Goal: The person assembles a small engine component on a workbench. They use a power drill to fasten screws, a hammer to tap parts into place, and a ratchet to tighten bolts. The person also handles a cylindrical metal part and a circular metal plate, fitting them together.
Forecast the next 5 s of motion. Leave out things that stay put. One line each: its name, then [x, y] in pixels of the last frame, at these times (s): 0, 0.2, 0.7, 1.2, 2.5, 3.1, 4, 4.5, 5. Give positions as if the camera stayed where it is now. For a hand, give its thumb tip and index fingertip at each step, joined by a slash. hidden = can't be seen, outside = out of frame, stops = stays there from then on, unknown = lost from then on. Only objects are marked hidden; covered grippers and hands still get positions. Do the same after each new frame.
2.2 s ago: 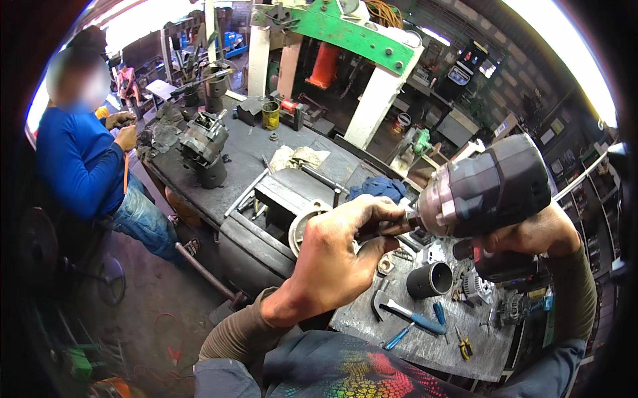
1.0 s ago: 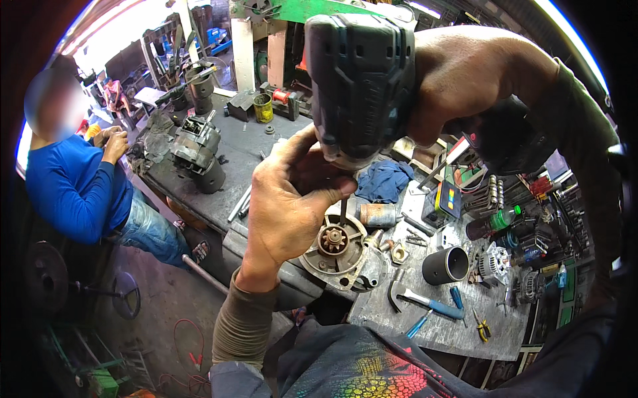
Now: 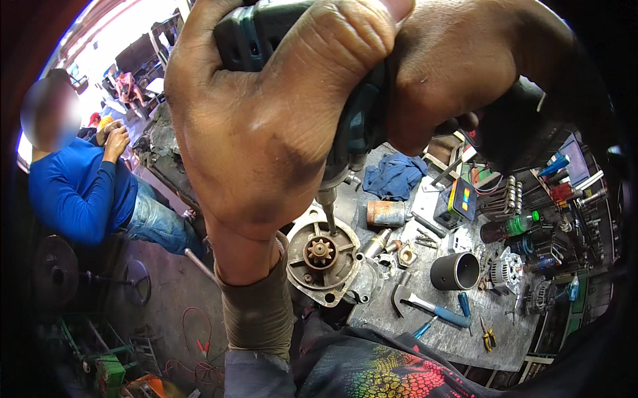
cordless impact wrench: [354, 104] [357, 105] [353, 104] [354, 110] [336, 89] [343, 3] [586, 342] [579, 337] [562, 342]
silver deep socket: [327, 196] [328, 196] [326, 196] [328, 200] [330, 190] [326, 136] [501, 320] [483, 286] [431, 299]
left hand: [308, 40]/[283, 17] [313, 39]/[286, 19] [305, 30]/[284, 19] [319, 15]/[297, 14] [397, 67]/[302, 3] [331, 212]/[336, 199] [514, 330]/[518, 308] [485, 300]/[471, 297] [434, 299]/[424, 309]
right hand: [421, 209]/[407, 179] [421, 209]/[407, 179] [422, 206]/[407, 177] [425, 193]/[407, 165] [413, 147]/[383, 133] [445, 151]/[409, 120] [509, 345]/[521, 326] [531, 339]/[539, 326] [542, 338]/[539, 341]

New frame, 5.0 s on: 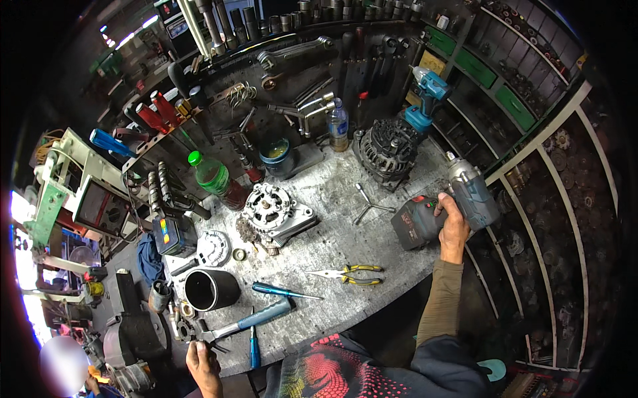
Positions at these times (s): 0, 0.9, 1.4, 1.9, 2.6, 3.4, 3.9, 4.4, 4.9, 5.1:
cordless impact wrench: [459, 202] [447, 210] stops
red manual impact driver: [250, 169] [250, 169] [253, 175] [253, 181] [237, 232] [264, 303] [263, 318] [264, 319] [254, 310] [246, 308]
silver deep socket: [195, 343] [240, 325] [225, 339] [227, 326] [237, 244] [246, 304] [246, 322] [248, 320] [230, 313] hidden
long dark driver bit: hidden hidden hidden hidden [232, 166] [256, 96] [225, 41] [225, 42] [261, 71] [268, 230]
left hand: [197, 341]/[202, 351] [244, 321]/[250, 331] [224, 336]/[233, 345] [225, 321]/[235, 329] [255, 240]/[238, 224] [261, 294]/[251, 303] [259, 310]/[251, 323] [260, 310]/[253, 321] [243, 300]/[240, 311] [213, 288]/[236, 293]
right hand: [444, 194]/[444, 203] [251, 169]/[256, 157] [242, 162]/[254, 149] [251, 170]/[258, 166] [219, 199]/[227, 200] [258, 121]/[265, 97] [220, 55]/[232, 37] [220, 53]/[228, 43] [246, 79]/[252, 66] [264, 246]/[262, 234]

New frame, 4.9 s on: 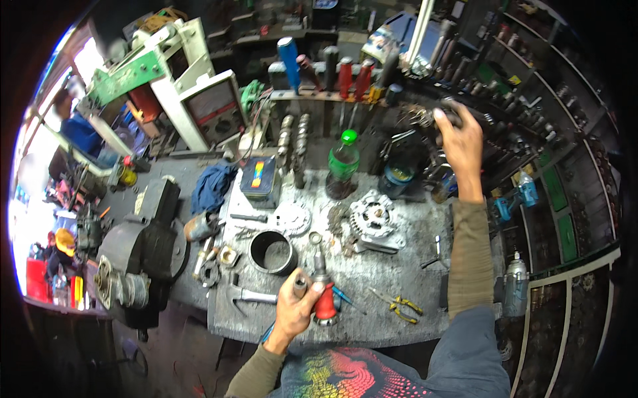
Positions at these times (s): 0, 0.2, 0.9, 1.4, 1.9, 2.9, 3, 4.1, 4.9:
red manual impact driver: [323, 296] [319, 290] [302, 297] [340, 327] [362, 306] hidden hidden [353, 320] [291, 324]
silver deep socket: [300, 288] hidden hidden hidden [581, 181] [538, 113] [536, 114] hidden hidden
long dark driver bit: [448, 113] [372, 235] [336, 291] hidden hidden hidden hidden hidden hidden
left hand: [323, 283]/[311, 291] [305, 258]/[318, 273] [287, 260]/[307, 268] [359, 301]/[359, 300] [373, 292]/[374, 295] [360, 314]/[364, 317] [361, 314]/[365, 317] [335, 298]/[340, 300] [267, 318]/[276, 312]
right hand: [436, 111]/[440, 103] [362, 246]/[362, 235] [325, 309]/[326, 296] [344, 313]/[335, 303] [581, 200]/[581, 178] [534, 113]/[537, 109] [533, 113]/[536, 109] [404, 349]/[398, 325] [292, 350]/[297, 315]

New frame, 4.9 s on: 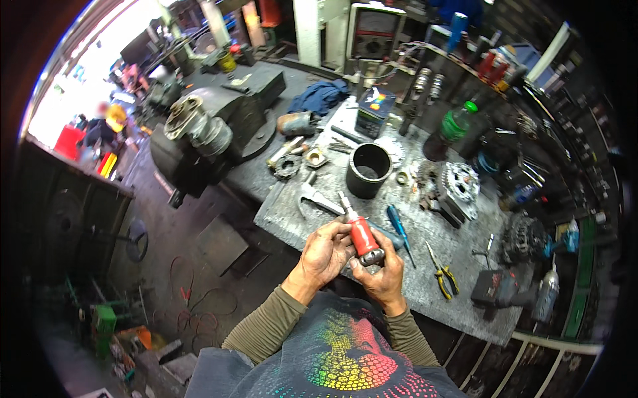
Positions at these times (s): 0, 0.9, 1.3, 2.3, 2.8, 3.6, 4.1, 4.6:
red manual impact driver: [362, 236] [312, 156] [250, 92] [155, 57] [159, 56] [155, 59] [167, 47] [173, 44]
claw hammer with blue grip: [327, 206] [327, 206] [327, 206] [327, 206] [327, 206] [344, 218] outside outside
short screwdriver bit: hidden [178, 96] [192, 98] [173, 83] [163, 74] [171, 87] stops
left hand: [343, 219]/[353, 218] [174, 90]/[177, 81] [191, 95]/[195, 87] [204, 94]/[205, 89] [162, 41]/[180, 34] [161, 36]/[168, 37] [181, 36]/[179, 47] [185, 40]/[182, 48]
right hand: [350, 263]/[372, 229] [318, 135]/[329, 131] [247, 78]/[266, 72] [143, 39]/[160, 44] [168, 18]/outside [330, 213]/[331, 196] outside [138, 15]/outside

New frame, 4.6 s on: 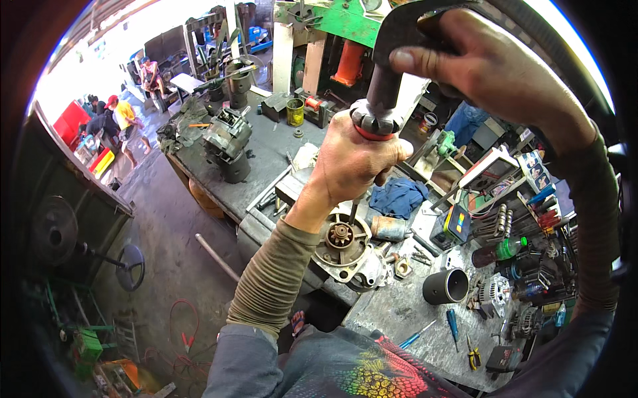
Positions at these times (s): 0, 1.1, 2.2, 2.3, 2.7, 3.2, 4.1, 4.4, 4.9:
red manual impact driver: [374, 134] [363, 131] [361, 132] [364, 133] [358, 128] [358, 134] [354, 147] [370, 136] [363, 154]
claw hammer with blue grip: [419, 45] [410, 34] [404, 42] [408, 41] [428, 40] [441, 57] [446, 66] [425, 88] [405, 90]
short screwdriver bit: [353, 213] [355, 213] [356, 215] [356, 214] [357, 214] [359, 216] [364, 218] [365, 221] [367, 224]
left hand: [408, 152]/[393, 157] [406, 141]/[392, 153] [404, 143]/[389, 157] [406, 146]/[390, 158] [405, 144]/[387, 155] [405, 141]/[385, 156] [388, 145]/[404, 130] [399, 139]/[382, 126] [381, 193]/[361, 151]
right hand: [386, 47]/[395, 26] [381, 67]/[385, 52] [393, 62]/[411, 51] [408, 78]/[421, 65] [389, 63]/[424, 76] [401, 77]/[434, 91] [355, 86]/[359, 61] [364, 112]/[361, 88] [370, 146]/[357, 95]

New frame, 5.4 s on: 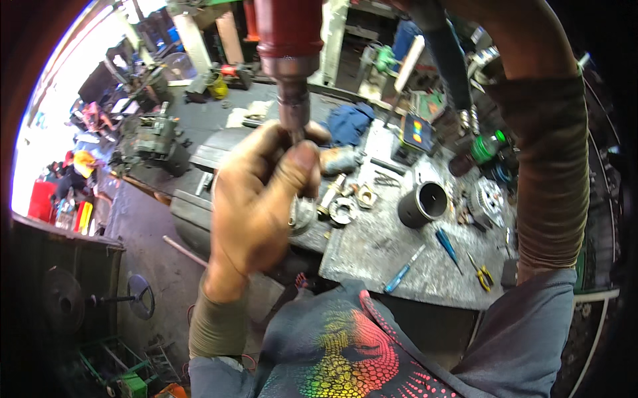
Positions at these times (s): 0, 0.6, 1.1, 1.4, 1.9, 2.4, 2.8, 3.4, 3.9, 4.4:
red manual impact driver: [290, 35] [376, 237] [375, 226] stops
claw hammer with blue grip: [439, 45] [402, 227] [426, 259] [431, 230] [363, 117] [169, 69] outside [186, 8] [190, 118] [213, 119]
short screwdriver bit: [297, 139] [355, 269] [341, 263] [194, 228] [220, 194] [230, 196] hidden hidden hidden [237, 179]
left hand: [307, 156]/[315, 157] [360, 264]/[354, 274] [343, 264]/[342, 262] [209, 225]/[205, 213] [224, 190]/[219, 178] [229, 192]/[229, 177] [239, 190]/[230, 172] [246, 189]/[235, 171] [245, 188]/[237, 172] [241, 189]/[231, 173]
right hand: [345, 80]/[338, 54] [386, 231]/[389, 220] [409, 255]/[410, 244] [426, 215]/[422, 208] [335, 124]/[322, 111] [149, 134]/[165, 89] [156, 63]/[177, 47] [197, 102]/[180, 83] [178, 144]/[175, 120] [220, 147]/[220, 121]

